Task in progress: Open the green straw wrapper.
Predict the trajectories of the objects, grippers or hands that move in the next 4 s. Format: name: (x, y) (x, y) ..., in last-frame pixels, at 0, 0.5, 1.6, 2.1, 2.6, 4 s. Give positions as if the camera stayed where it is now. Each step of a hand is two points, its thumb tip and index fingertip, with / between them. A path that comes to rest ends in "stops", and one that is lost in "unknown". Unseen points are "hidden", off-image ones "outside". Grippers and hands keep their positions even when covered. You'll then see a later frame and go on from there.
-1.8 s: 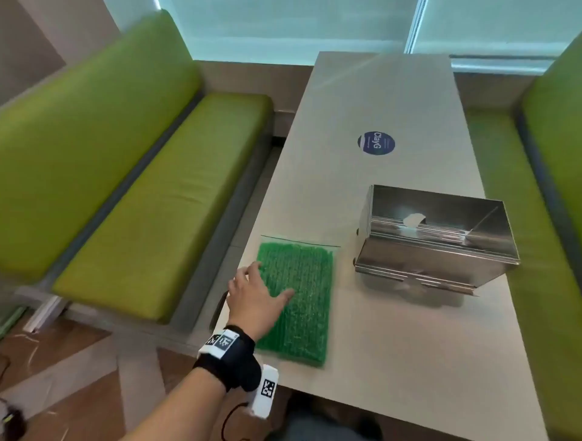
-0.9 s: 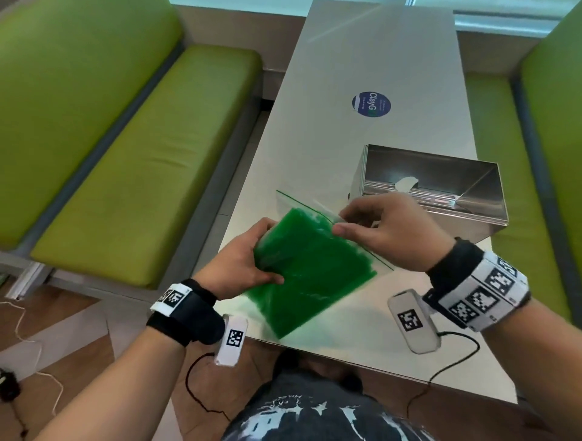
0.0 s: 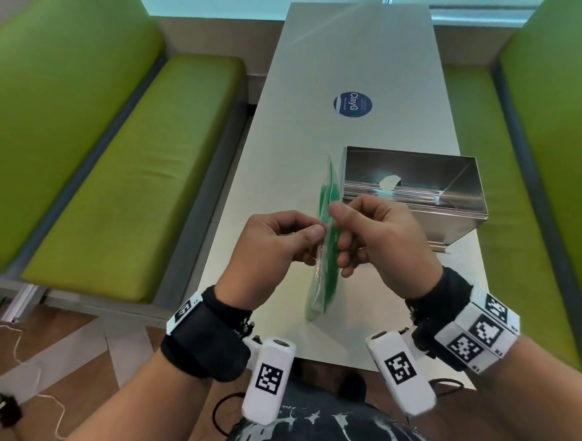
clear plastic zip bag: (325, 250) (319, 253) (301, 264) (322, 268) (339, 262) (328, 265)
large bundle of green straws: (327, 250) (320, 244) (299, 255) (322, 254) (337, 247) (327, 239)
left hand: (316, 231)/(324, 234) (307, 228)/(296, 243) (319, 292)/(313, 246) (334, 302)/(328, 235) (279, 192)/(279, 192) (311, 239)/(304, 225)
right hand: (332, 206)/(338, 227) (337, 229)/(348, 238) (352, 228)/(327, 206) (309, 299)/(319, 240) (327, 278)/(348, 225) (323, 228)/(324, 209)

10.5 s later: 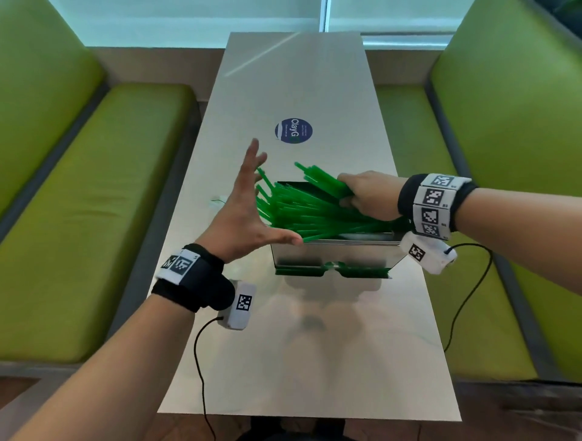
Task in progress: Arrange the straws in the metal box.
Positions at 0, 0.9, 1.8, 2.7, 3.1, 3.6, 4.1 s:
left hand: (300, 242)/(255, 146) (311, 249)/(294, 168) (311, 249)/(278, 157) (318, 224)/(320, 209) (317, 225)/(317, 215) (317, 227)/(313, 202) (311, 230)/(306, 186)
right hand: (344, 201)/(344, 194) (352, 218)/(338, 204) (334, 199)/(335, 192) (322, 232)/(335, 213) (333, 217)/(319, 203) (336, 215)/(325, 205) (346, 220)/(324, 216)

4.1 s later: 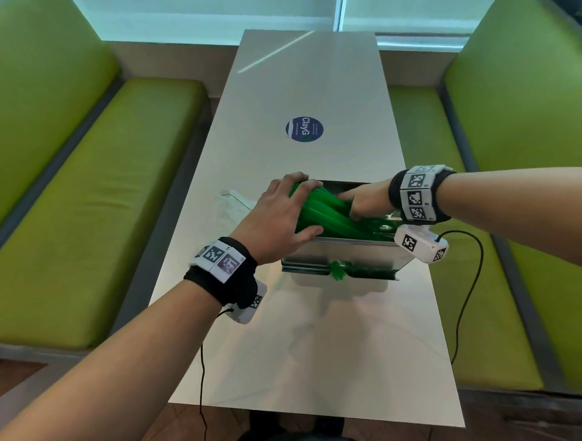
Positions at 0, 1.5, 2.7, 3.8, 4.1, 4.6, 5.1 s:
large bundle of green straws: (331, 215) (336, 215) (336, 208) (327, 212) (327, 218) (328, 211) (337, 201)
left hand: (320, 228)/(317, 183) (311, 230)/(313, 206) (309, 226)/(304, 200) (306, 231)/(300, 177) (317, 239)/(307, 181) (317, 237)/(302, 181) (314, 236)/(306, 211)
right hand: (356, 220)/(333, 214) (351, 221)/(359, 208) (346, 210)/(350, 200) (345, 236)/(338, 216) (342, 239)/(332, 213) (343, 234)/(336, 218) (338, 201)/(333, 179)

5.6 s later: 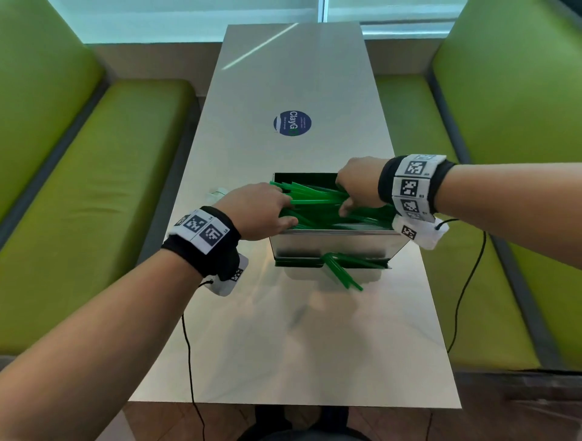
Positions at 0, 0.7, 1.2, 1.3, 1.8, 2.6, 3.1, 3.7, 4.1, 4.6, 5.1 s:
large bundle of green straws: (324, 206) (321, 205) (302, 210) (300, 212) (304, 211) (309, 202) (313, 148) (325, 119) (323, 189) (323, 209) (324, 214)
left hand: (298, 215)/(289, 210) (274, 202)/(280, 190) (290, 244)/(278, 169) (288, 243)/(278, 167) (287, 246)/(274, 166) (288, 245)/(275, 168) (294, 242)/(273, 168) (295, 245)/(279, 175) (300, 243)/(275, 170) (307, 233)/(301, 182) (294, 212)/(297, 202)
right hand: (337, 214)/(354, 193) (337, 206)/(330, 177) (319, 224)/(302, 213) (316, 227)/(299, 214) (311, 237)/(310, 228) (302, 227)/(300, 222) (276, 132)/(276, 129) (301, 64)/(306, 77) (301, 189)/(301, 165) (331, 231)/(335, 197) (332, 228)/(312, 203)

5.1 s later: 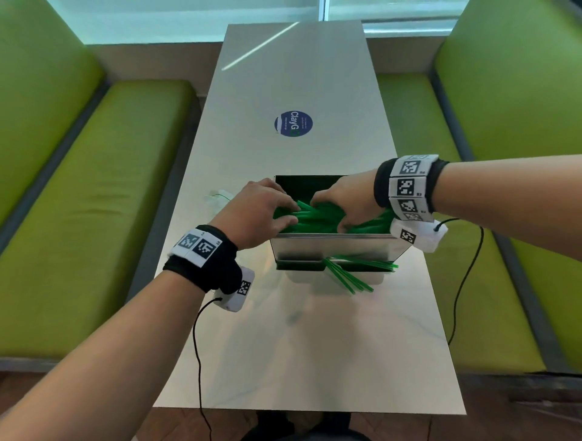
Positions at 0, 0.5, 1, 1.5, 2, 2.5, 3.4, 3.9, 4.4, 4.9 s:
large bundle of green straws: (326, 217) (325, 221) (317, 214) (341, 215) stops
small bunch of green straws: (348, 276) (348, 276) (348, 276) (344, 276) (359, 267) (362, 267) (374, 269) (375, 267) (409, 282) (420, 195)
left hand: (295, 215)/(298, 205) (296, 222)/(310, 215) (301, 241)/(300, 189) (307, 236)/(303, 186) (305, 238)/(303, 190) (307, 238)/(303, 191) (306, 237)/(304, 194) (305, 237)/(304, 195) (305, 237)/(304, 195) (304, 243)/(299, 180)
right hand: (334, 231)/(314, 206) (333, 230)/(317, 218) (335, 227)/(329, 224) (353, 284)/(350, 289) (338, 263)/(331, 268) (345, 273)/(345, 268) (365, 266)/(365, 270) (368, 260)/(367, 263) (437, 286)/(435, 291) (448, 187)/(450, 195)

